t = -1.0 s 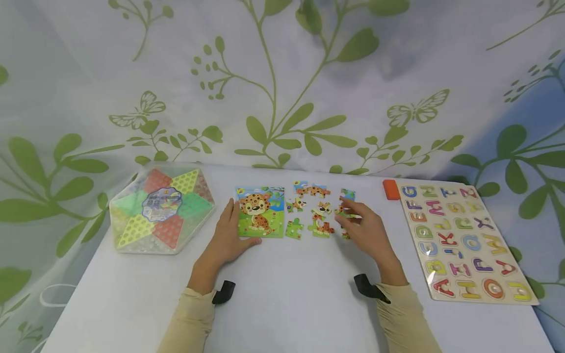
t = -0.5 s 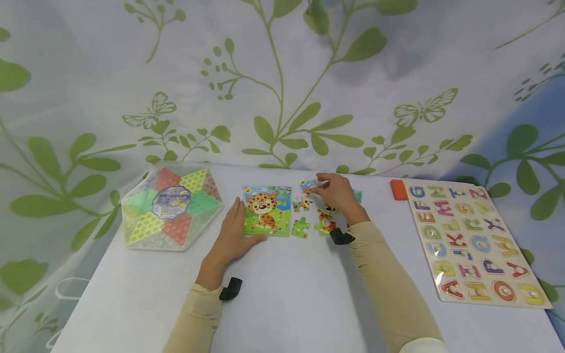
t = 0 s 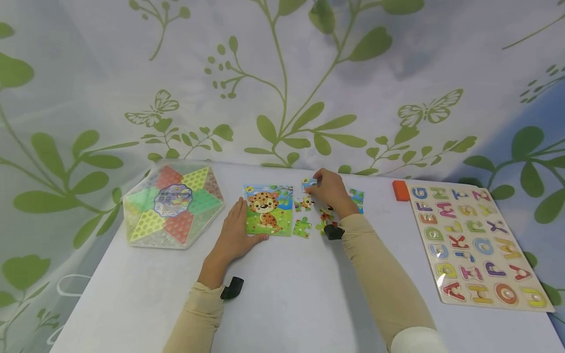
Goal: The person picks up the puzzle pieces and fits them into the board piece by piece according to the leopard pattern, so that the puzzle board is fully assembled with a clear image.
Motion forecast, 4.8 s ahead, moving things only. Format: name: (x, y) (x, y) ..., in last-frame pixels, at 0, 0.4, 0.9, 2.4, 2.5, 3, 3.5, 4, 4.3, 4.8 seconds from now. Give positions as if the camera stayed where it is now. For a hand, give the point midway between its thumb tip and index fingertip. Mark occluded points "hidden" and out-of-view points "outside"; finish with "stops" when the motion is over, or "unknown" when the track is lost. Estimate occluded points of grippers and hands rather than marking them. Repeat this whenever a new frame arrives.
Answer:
blue sky corner puzzle piece with leopard ear: (310, 184) (280, 194) (261, 199) (253, 192) stops
leopard forehead puzzle piece: (330, 191) (330, 191) (330, 191) (330, 191) (329, 190) (326, 189) (310, 189) (273, 194) (266, 193) (265, 192)
right hand: (314, 183) (287, 188) (270, 202) (297, 184) (315, 183) (335, 191) (321, 186) (283, 190) (274, 190) (271, 191)

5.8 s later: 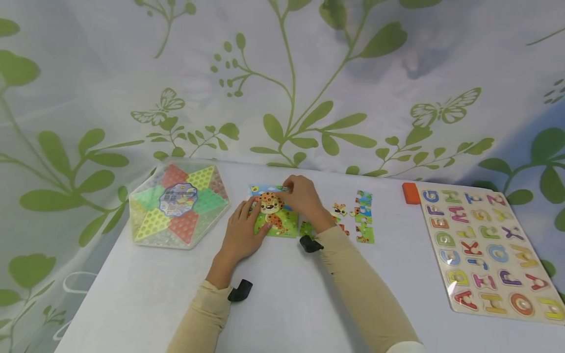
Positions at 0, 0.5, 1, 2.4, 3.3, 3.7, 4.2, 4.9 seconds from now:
blue corner puzzle piece with foliage: (365, 198) (364, 197) (354, 197) (288, 194) stops
right hand: (285, 191) (366, 197) (358, 193) (292, 190) (290, 197) (291, 197) (320, 203) (313, 206)

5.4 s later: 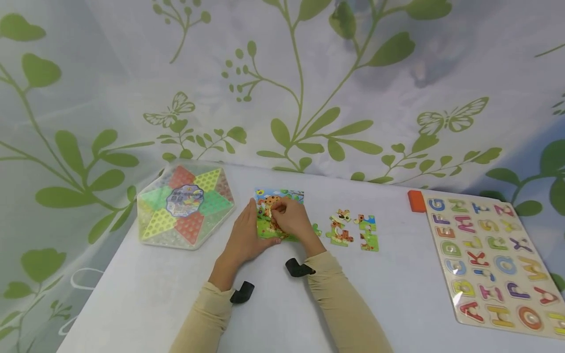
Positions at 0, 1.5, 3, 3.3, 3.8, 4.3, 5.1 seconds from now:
leopard face puzzle piece: (341, 219) (341, 219) (337, 213) (302, 205) (276, 208) stops
right hand: (275, 212) (269, 210) (343, 211) (307, 202) (280, 203) stops

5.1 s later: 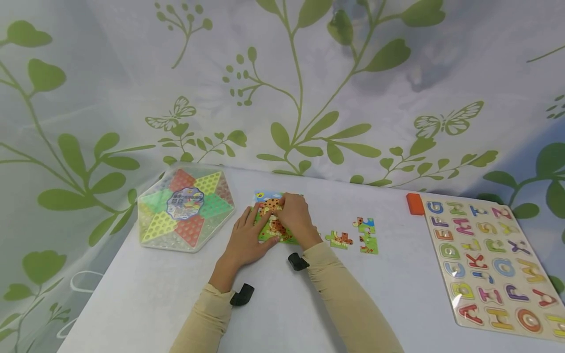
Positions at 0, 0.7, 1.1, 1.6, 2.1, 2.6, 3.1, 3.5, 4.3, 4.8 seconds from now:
blue and green edge puzzle piece: (365, 226) (365, 226) (366, 225) (359, 212) (295, 215) stops
green grass corner puzzle piece: (310, 238) (310, 238) (310, 238) (310, 238) (310, 238) (310, 238) (310, 238) (310, 238) (308, 232) (264, 230)
right hand: (281, 210) (364, 213) (371, 225) (367, 211) (303, 211) (293, 213) (294, 214) (310, 224) (317, 232) (275, 226)

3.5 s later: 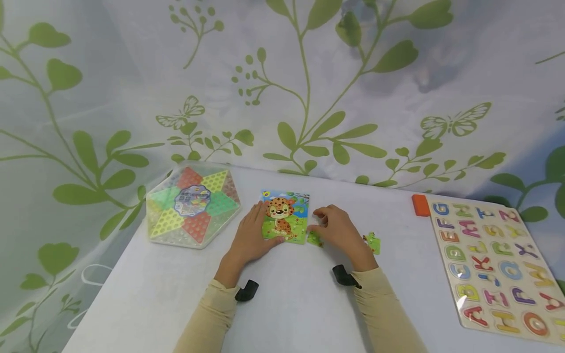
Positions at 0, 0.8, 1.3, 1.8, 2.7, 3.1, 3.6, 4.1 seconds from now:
green grass corner puzzle piece: (315, 237) (313, 230) (270, 227) stops
leopard body puzzle piece: (346, 239) (346, 239) (346, 239) (346, 239) (346, 239) (342, 239) (329, 234) (285, 227)
right hand: (315, 223) (322, 231) (281, 224) (269, 224) (291, 217) (343, 234) (337, 237) (287, 224)

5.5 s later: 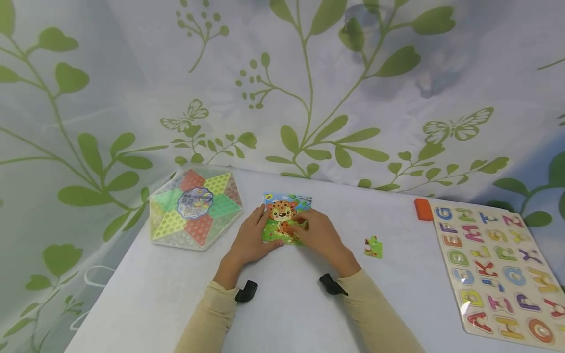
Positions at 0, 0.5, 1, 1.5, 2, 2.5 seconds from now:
green corner puzzle piece with tail tip: (373, 248) (375, 243) (376, 245) (340, 236) (303, 232) (301, 234)
right hand: (296, 226) (366, 239) (374, 247) (341, 229) (305, 226) (299, 225)

